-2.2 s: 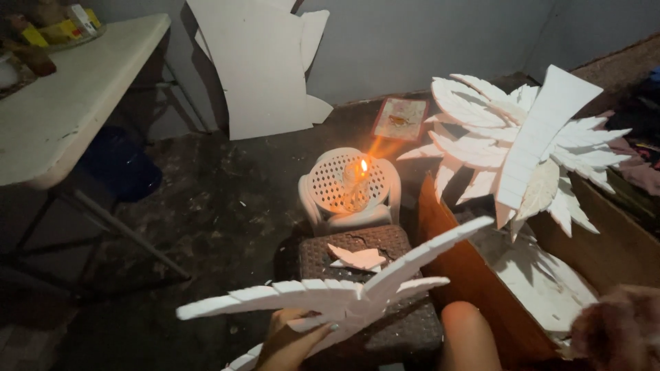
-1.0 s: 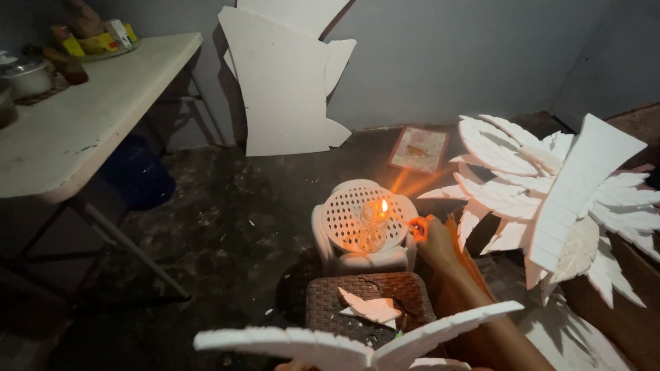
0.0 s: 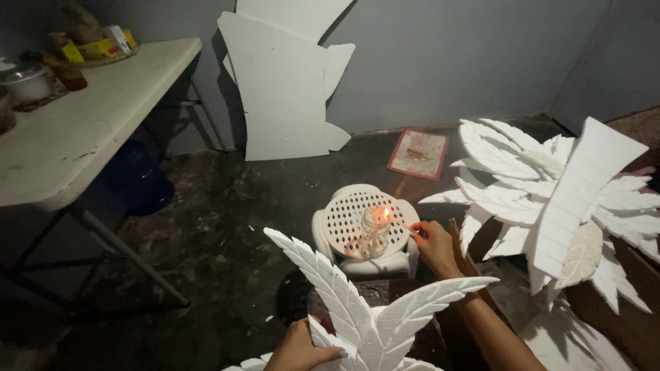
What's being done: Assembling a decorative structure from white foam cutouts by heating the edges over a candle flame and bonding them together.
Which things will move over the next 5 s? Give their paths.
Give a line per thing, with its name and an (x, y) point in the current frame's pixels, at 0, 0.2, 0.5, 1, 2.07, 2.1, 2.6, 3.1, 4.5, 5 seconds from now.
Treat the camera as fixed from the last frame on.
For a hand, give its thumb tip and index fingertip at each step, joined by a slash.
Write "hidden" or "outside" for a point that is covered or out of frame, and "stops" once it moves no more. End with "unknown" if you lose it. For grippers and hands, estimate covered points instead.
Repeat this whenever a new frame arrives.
white foam leaf cluster: (371, 348) (371, 348) (372, 348) (372, 370) outside outside outside outside stops
translucent glue stick: (403, 226) (403, 225) (404, 228) (491, 274) outside outside outside (421, 368) (396, 354) (400, 355)
left hand: (342, 352)/(335, 333) (340, 352)/(334, 332) (341, 352)/(334, 335) (342, 363)/(340, 336) (362, 361)/(357, 311) (365, 361)/(359, 315) outside outside outside outside
right hand: (413, 234)/(411, 230) (414, 232)/(411, 228) (416, 234)/(410, 229) (488, 303)/(487, 294) outside outside outside outside (409, 366)/(405, 367) (411, 366)/(408, 368)

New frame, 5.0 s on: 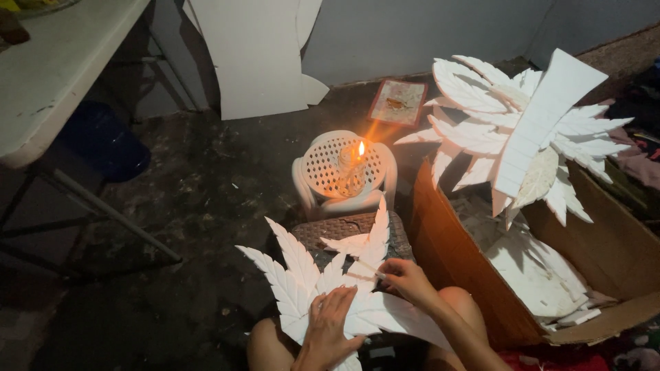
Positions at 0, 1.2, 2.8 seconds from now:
translucent glue stick: (371, 269) (524, 322) (380, 258)
right hand: (381, 277)/(378, 279) (529, 335)/(527, 328) (385, 273)/(374, 272)

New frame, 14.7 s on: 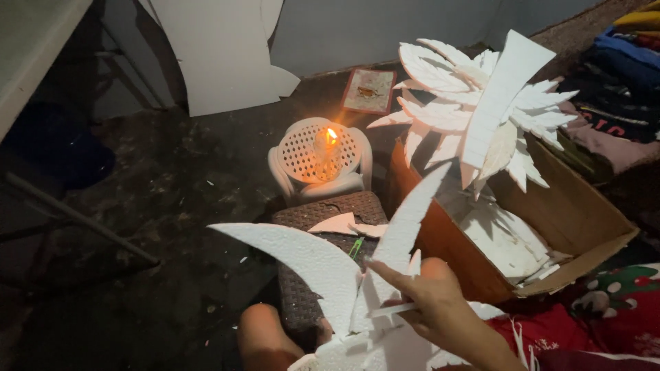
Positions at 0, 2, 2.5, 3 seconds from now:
white foam leaf cluster: (356, 325) (372, 313) (374, 304) (358, 293)
translucent glue stick: (392, 309) (404, 330) (404, 336) (421, 332)
right hand: (406, 311)/(377, 262) (394, 294)/(422, 262) (394, 314)/(403, 270) (419, 335)/(414, 322)

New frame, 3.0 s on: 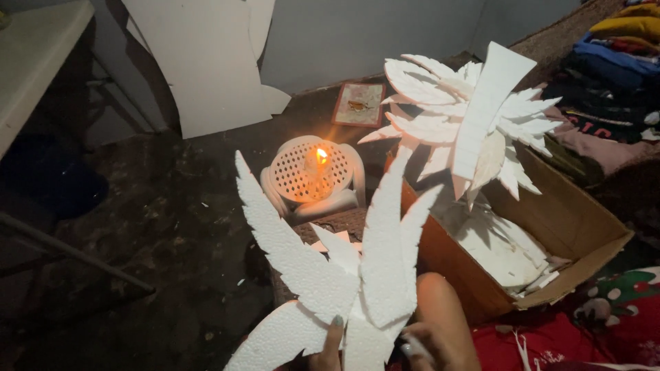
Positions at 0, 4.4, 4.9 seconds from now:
translucent glue stick: (417, 346) (443, 319) (464, 320)
right hand: (415, 349)/(408, 336) (423, 336)/(409, 323) (446, 327)/(435, 319)

